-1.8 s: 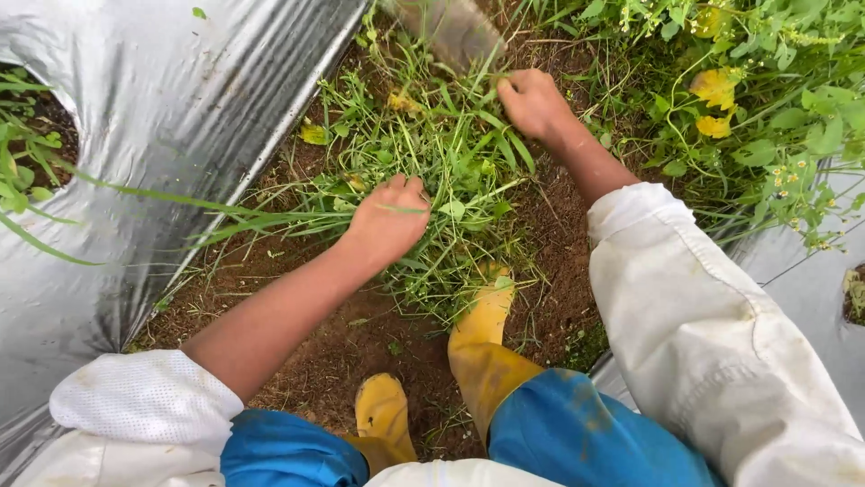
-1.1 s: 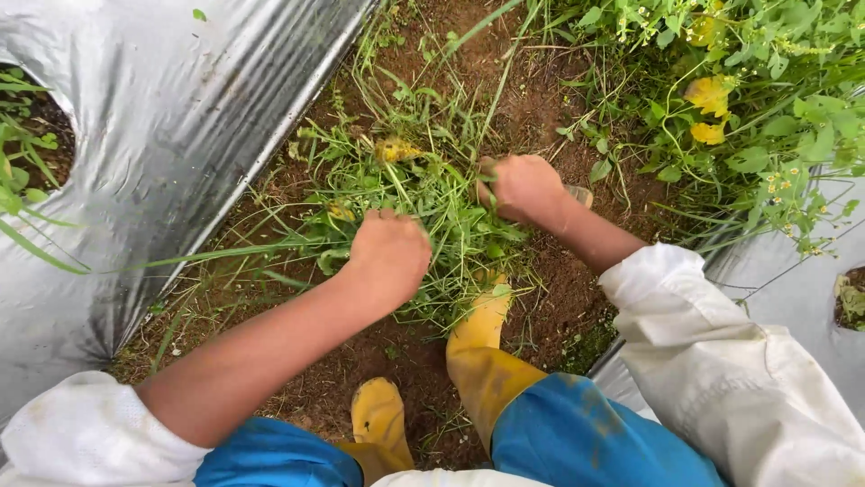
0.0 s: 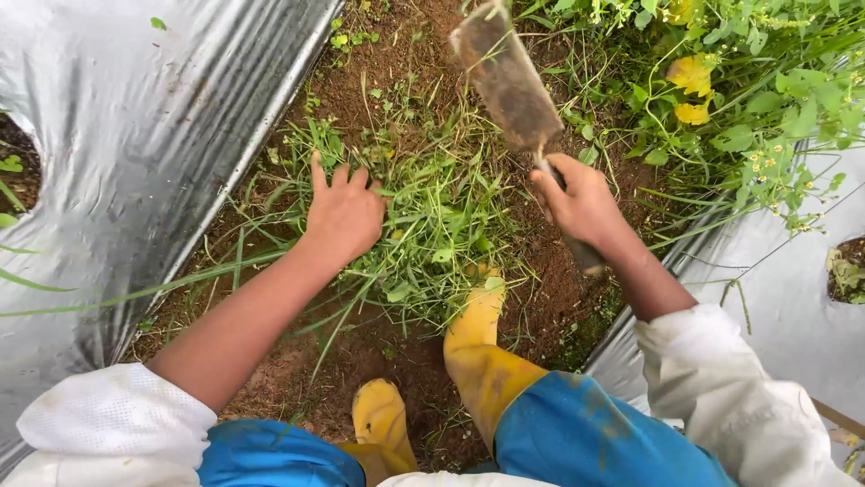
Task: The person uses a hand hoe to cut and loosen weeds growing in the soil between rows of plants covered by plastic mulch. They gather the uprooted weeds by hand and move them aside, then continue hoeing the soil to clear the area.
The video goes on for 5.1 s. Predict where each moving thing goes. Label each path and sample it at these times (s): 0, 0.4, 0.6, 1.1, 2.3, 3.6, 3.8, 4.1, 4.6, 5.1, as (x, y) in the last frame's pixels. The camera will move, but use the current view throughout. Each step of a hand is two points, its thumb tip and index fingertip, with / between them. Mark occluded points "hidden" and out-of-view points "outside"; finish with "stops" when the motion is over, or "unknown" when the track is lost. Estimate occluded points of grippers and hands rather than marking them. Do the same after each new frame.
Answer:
hand hoe with rectangular metal blade: (522, 111) (483, 37) (455, 60) (425, 67) (541, 117) (415, 80) (410, 71) (411, 68) (465, 101) (474, 131)
left hand: (384, 205)/(373, 195) (377, 240)/(381, 213) (383, 229)/(376, 213) (385, 232)/(377, 212) (389, 106)/(378, 41) (385, 204)/(378, 207) (381, 217)/(382, 220) (384, 225)/(389, 226) (376, 209)/(377, 216) (395, 163)/(391, 101)
right hand: (537, 178)/(534, 185) (500, 67)/(499, 90) (483, 89)/(483, 115) (459, 102)/(466, 125) (569, 176)/(576, 190) (459, 125)/(473, 140) (457, 108)/(471, 128) (459, 109)/(473, 127) (507, 147)/(520, 160) (505, 178)/(518, 189)

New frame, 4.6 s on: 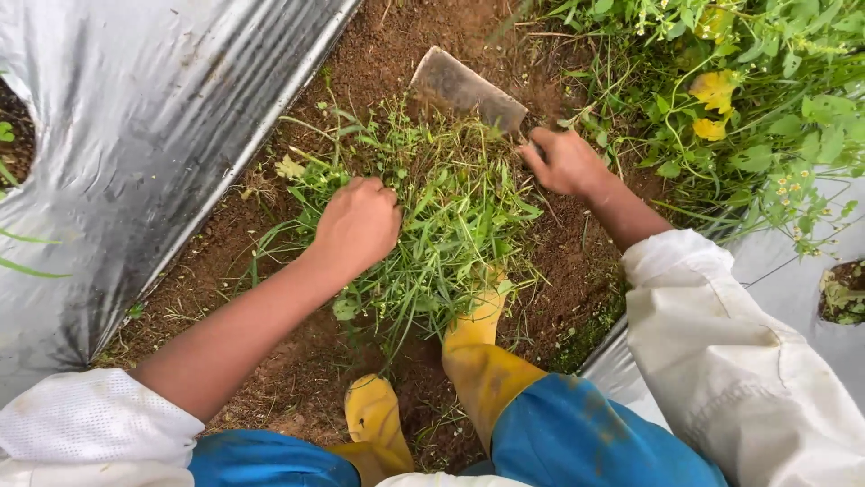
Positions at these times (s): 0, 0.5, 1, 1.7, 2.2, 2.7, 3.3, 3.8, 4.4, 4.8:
hand hoe with rectangular metal blade: (484, 99) (491, 130) (482, 225) (595, 198) (615, 202) (557, 206) (536, 190) (491, 181) (480, 169) (456, 192)
bunch of uprooted green weeds: (416, 219) (419, 222) (404, 243) (399, 236) (392, 237) (390, 252) (375, 257) (374, 263) (366, 263) (368, 269)
left hand: (388, 205)/(387, 211) (415, 160)/(417, 94) (443, 186)/(391, 111) (457, 246)/(454, 189) (442, 237)/(441, 188) (414, 269)/(413, 227) (411, 284)/(405, 241) (407, 295)/(401, 253) (403, 300)/(397, 262) (396, 309)/(390, 272)
right hand: (524, 149)/(535, 163) (518, 180)/(531, 193) (489, 253)/(496, 256) (586, 267)/(586, 269) (629, 243)/(616, 264) (561, 246)/(547, 264) (542, 232)/(532, 252) (513, 232)/(511, 236) (503, 226)/(506, 240) (489, 226)/(495, 237)

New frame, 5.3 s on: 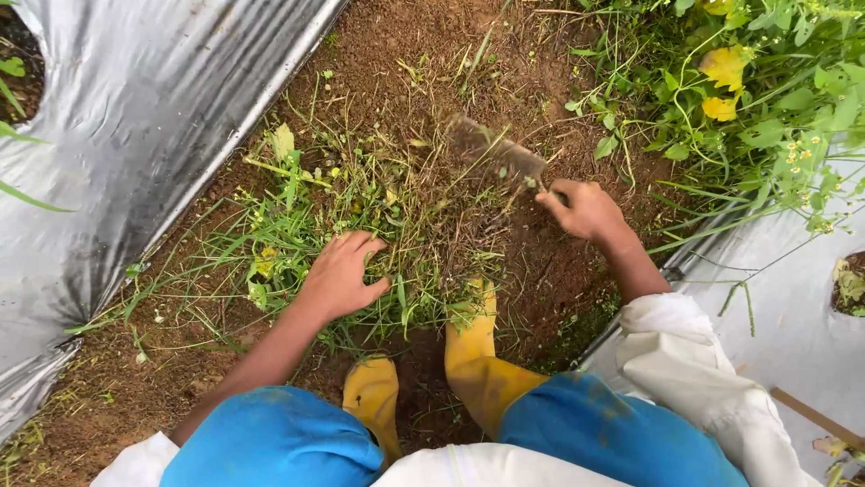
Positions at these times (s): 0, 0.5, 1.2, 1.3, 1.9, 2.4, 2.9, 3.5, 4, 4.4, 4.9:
hand hoe with rectangular metal blade: (508, 156) (457, 137) (420, 162) (428, 109) (395, 149) (477, 118) (504, 194) (468, 178) (538, 118) (460, 164) (444, 193)
bunch of uprooted green weeds: (358, 233) (360, 234) (354, 237) (351, 236) (351, 239) (347, 237) (383, 250) (370, 260) (372, 263) (373, 264) (370, 273)
left hand: (385, 284)/(384, 250) (384, 289)/(384, 256) (385, 297)/(386, 264) (386, 296)/(387, 263) (387, 304)/(386, 270) (380, 291)/(381, 258) (369, 226)/(319, 170) (359, 262)/(312, 225) (363, 277)/(309, 235) (368, 280)/(305, 255) (370, 284)/(309, 267)
right hand: (545, 200)/(552, 213) (488, 186)/(494, 198) (457, 200)/(470, 210) (463, 165)/(468, 181) (439, 193)/(445, 191) (497, 187)/(507, 188) (524, 249)/(529, 259) (499, 241)/(502, 249) (525, 159)/(521, 175) (489, 225)/(485, 233) (475, 255)/(475, 253)

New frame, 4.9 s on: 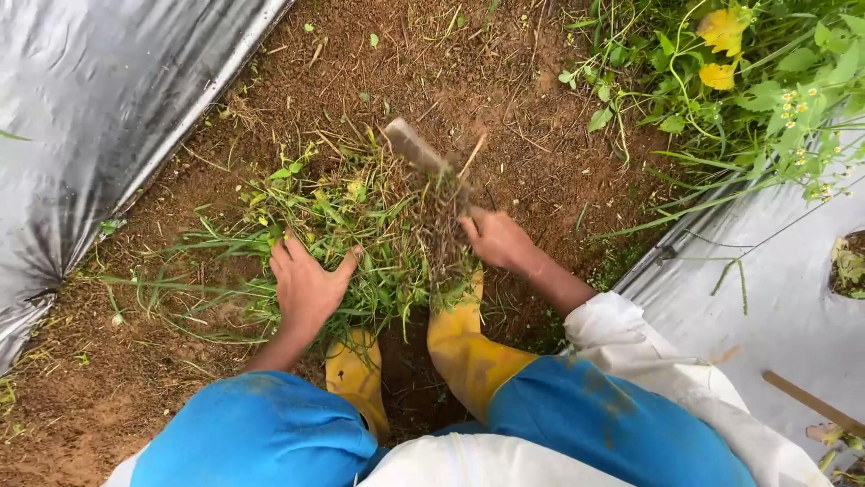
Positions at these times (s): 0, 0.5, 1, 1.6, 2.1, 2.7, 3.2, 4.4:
hand hoe with rectangular metal blade: (432, 162) (433, 252) (453, 242) (562, 262) outside hidden hidden hidden
bunch of uprooted green weeds: (354, 241) (349, 262) (347, 222) (398, 150) outside hidden hidden hidden
left hand: (352, 250)/(292, 232) (335, 275)/(293, 252) (323, 229)/(281, 198) (376, 102)/(302, 42) unknown
right hand: (462, 226)/(464, 226) (434, 266)/(429, 268) (446, 242)/(441, 254) (538, 243)/(553, 244) outside unknown

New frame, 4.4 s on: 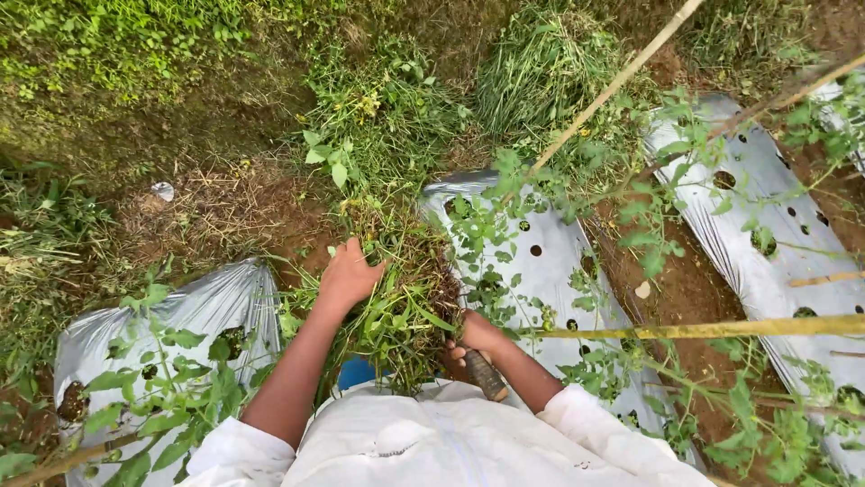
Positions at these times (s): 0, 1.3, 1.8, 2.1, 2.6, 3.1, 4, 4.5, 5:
hand hoe with rectangular metal blade: (474, 360) (389, 106) (390, 40) outside outside outside (371, 27) (370, 21) (358, 25)
bunch of uprooted green weeds: (395, 295) (324, 37) outside hidden hidden hidden hidden hidden hidden
left hand: (393, 262)/(361, 255) (314, 0)/(296, 4) outside outside outside/(368, 5) (349, 7)/(369, 14) (342, 27)/(370, 34) (360, 29)/(383, 36) (358, 32)/(383, 36)
right hand: (457, 318)/(445, 337) (369, 88)/(368, 91) (376, 18)/(382, 37) outside/(387, 22) (353, 5)/(351, 7) (339, 2)/(337, 3) (334, 43)/(335, 45) (339, 36)/(339, 37) (326, 31)/(331, 41)

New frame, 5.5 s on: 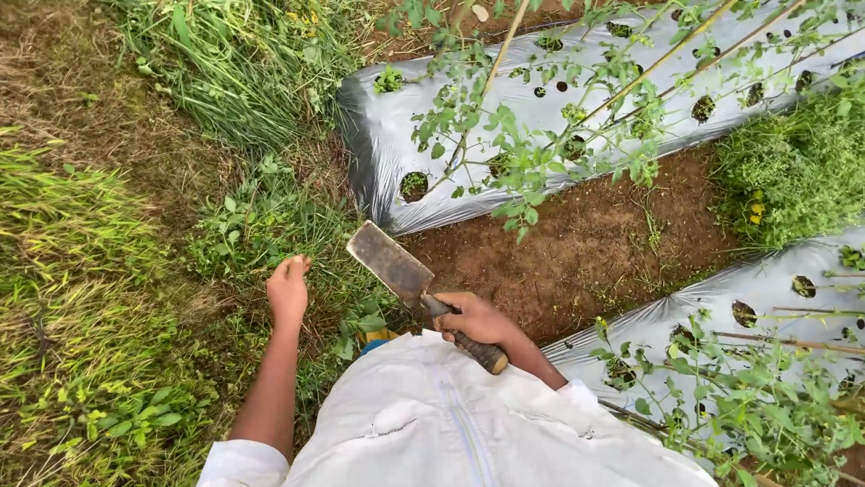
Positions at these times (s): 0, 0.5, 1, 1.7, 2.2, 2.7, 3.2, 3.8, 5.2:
hand hoe with rectangular metal blade: (403, 273) (540, 285) (635, 304) (696, 289) (710, 298) (784, 281) (787, 282) (792, 264) (789, 198)
left hand: (302, 258)/(306, 258) (476, 233)/(485, 252) (561, 248)/(557, 252) (584, 217)/(581, 215) (654, 214)/(643, 218) (719, 191)/(708, 190) (732, 182)/(721, 185) (730, 171)/(722, 174) (668, 180)/(654, 182)
right hand: (438, 322)/(432, 307) (558, 340)/(543, 331) (630, 356)/(621, 348) (674, 303)/(667, 295) (700, 299)/(684, 305) (779, 285)/(757, 295) (782, 286)/(763, 287) (792, 262)/(771, 272) (791, 193)/(792, 192)

